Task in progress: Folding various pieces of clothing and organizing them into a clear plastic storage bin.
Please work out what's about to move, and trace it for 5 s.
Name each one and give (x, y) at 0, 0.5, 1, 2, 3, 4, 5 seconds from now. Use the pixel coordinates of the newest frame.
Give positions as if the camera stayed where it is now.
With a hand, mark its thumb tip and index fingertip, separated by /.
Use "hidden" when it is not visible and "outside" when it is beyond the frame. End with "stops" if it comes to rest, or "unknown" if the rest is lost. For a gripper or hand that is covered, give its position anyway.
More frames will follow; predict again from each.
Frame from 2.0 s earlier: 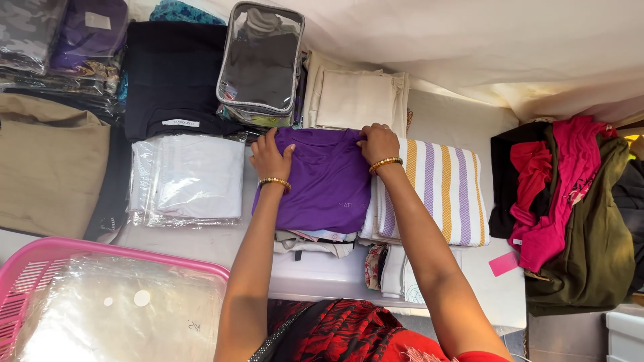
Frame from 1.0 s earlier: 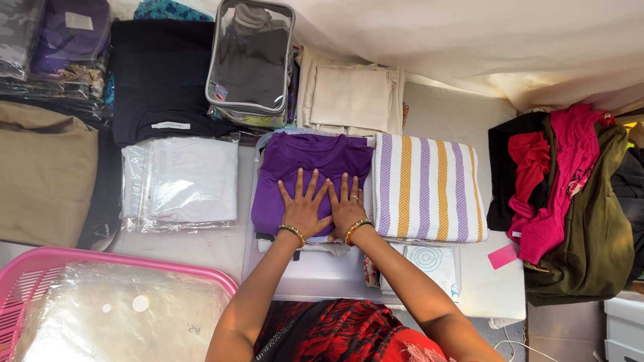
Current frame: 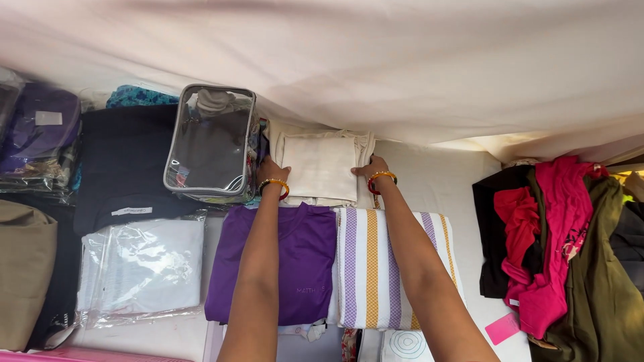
stack of folded cream cloths: (322, 166) (321, 168) (317, 171) (321, 171) (326, 165) (326, 168) (330, 139)
left hand: (288, 169)/(266, 156) (306, 174)/(298, 166) (295, 167)/(284, 160) (297, 179)/(294, 157) (304, 176)/(317, 154) (296, 186)/(302, 148) (319, 147)/(316, 115)
right hand: (351, 171)/(369, 161) (349, 174)/(356, 162) (346, 176)/(356, 161) (345, 179)/(361, 161) (338, 175)/(334, 164) (339, 178)/(353, 165) (346, 147)/(347, 135)

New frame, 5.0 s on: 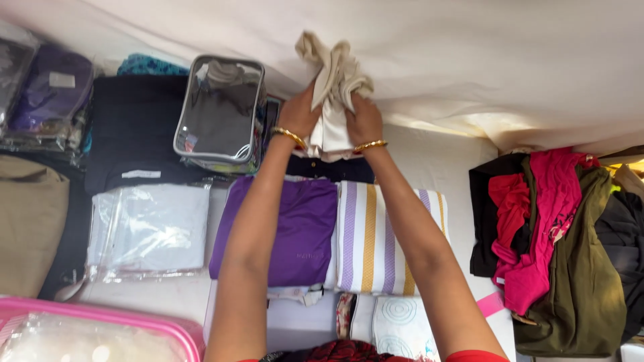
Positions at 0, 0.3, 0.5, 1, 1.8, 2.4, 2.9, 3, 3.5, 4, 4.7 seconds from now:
stack of folded cream cloths: (331, 101) (297, 160) (279, 229) (281, 236) (276, 226) stops
folded navy buttoned top: (327, 167) (327, 167) (327, 167) (327, 167) (327, 167) (327, 167) (327, 167) (327, 167) (327, 167) (334, 121) (334, 115)
left hand: (321, 107)/(319, 75) (260, 171)/(250, 119) (240, 229)/(240, 206) (246, 230)/(242, 214) (266, 230)/(265, 208) (304, 196)/(300, 190) (306, 204)/(308, 184) (305, 202)/(306, 181) (344, 138)/(343, 118) (347, 142)/(343, 125) (318, 111)/(327, 114)
right hand: (346, 110)/(348, 97) (344, 171)/(341, 154) (329, 228)/(328, 211) (334, 244)/(341, 215) (317, 229)/(321, 211) (322, 248)/(327, 209) (297, 243)/(304, 210) (305, 245)/(307, 209) (368, 139)/(383, 130) (354, 145)/(373, 129) (350, 130)/(360, 118)

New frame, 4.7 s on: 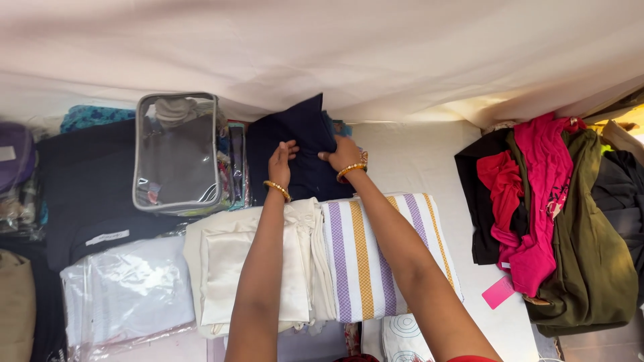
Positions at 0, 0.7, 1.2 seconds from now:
folded navy buttoned top: (297, 151) (228, 164) (247, 221)
left hand: (283, 142)/(294, 141) (165, 192)/(189, 160) (176, 238)/(178, 213)
right hand: (319, 155)/(328, 140) (276, 161)/(275, 128) (307, 212)/(315, 197)

